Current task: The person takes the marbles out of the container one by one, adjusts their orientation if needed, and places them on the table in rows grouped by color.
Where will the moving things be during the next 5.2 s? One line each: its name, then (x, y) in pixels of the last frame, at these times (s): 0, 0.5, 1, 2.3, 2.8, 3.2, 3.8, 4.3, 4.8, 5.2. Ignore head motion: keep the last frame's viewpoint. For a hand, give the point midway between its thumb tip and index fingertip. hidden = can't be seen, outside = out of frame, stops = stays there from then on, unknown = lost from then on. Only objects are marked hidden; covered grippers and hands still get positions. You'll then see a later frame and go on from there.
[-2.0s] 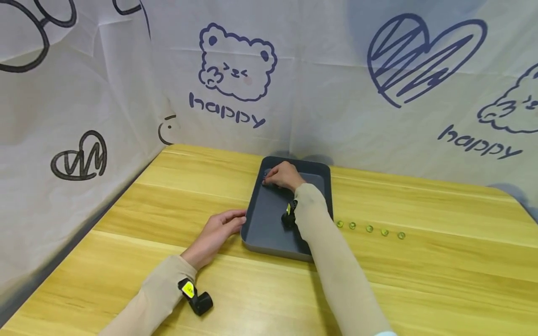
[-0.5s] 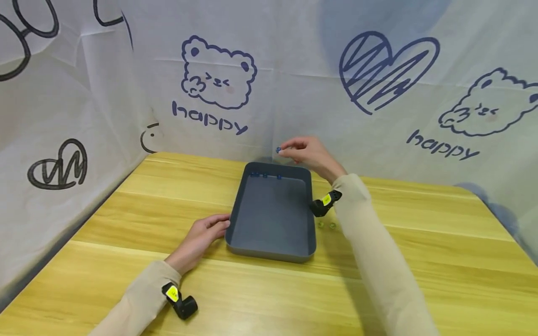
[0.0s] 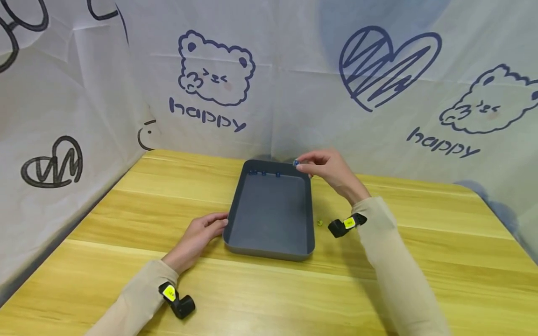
blue glass marble: (296, 162) (317, 179) (328, 187) (330, 231) (323, 239) (322, 240) stops
right hand: (294, 165) (314, 181) (324, 190) (327, 230) (320, 238) (319, 239) stops

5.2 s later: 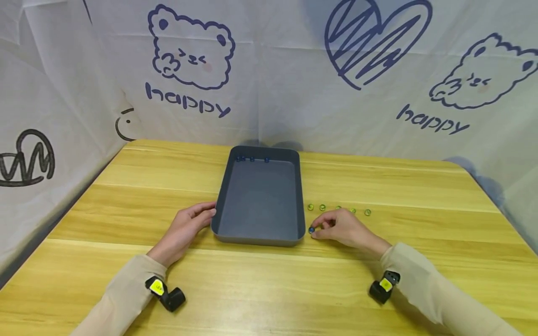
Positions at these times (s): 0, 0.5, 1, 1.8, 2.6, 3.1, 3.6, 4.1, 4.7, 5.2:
blue glass marble: (266, 161) (266, 161) (266, 161) (266, 161) (266, 161) (266, 163) (264, 163) (256, 163) stops
right hand: (308, 229) (310, 229) (317, 186) (279, 134) (267, 156) (265, 159) (263, 162) (259, 164) (255, 162) (254, 162)

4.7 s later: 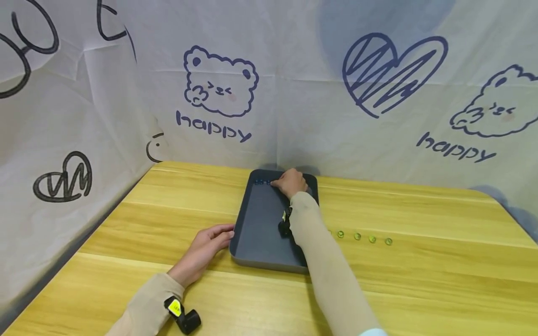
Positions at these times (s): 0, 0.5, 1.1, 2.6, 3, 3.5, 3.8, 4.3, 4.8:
blue glass marble: (271, 184) (271, 183) (280, 163) (322, 184) (331, 198) (343, 211) (348, 214) (352, 228) (348, 242)
right hand: (273, 183) (272, 182) (277, 161) (316, 185) (326, 197) (336, 210) (340, 214) (345, 228) (343, 241)

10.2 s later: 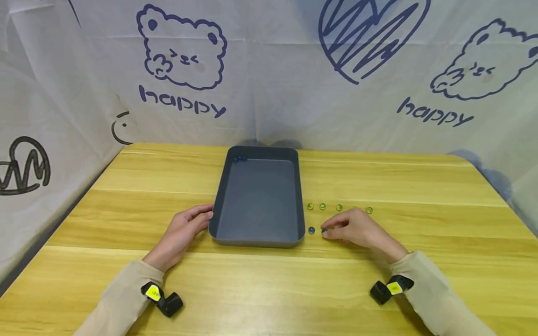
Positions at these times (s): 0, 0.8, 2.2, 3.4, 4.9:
blue glass marble: (245, 159) (245, 159) (245, 159) (243, 161) (238, 148)
right hand: (317, 228) (318, 229) (292, 138) (242, 159) (239, 150)

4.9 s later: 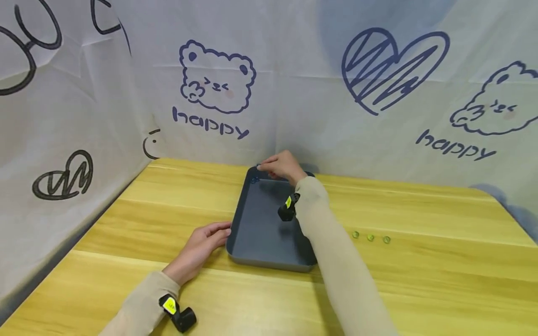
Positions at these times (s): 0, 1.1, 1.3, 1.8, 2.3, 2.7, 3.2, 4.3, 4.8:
blue glass marble: (259, 167) (297, 171) (303, 179) (315, 193) (327, 204) (340, 207) (344, 221) (364, 243) (359, 251)
right hand: (259, 168) (293, 174) (301, 181) (311, 192) (321, 204) (333, 208) (340, 220) (359, 240) (354, 247)

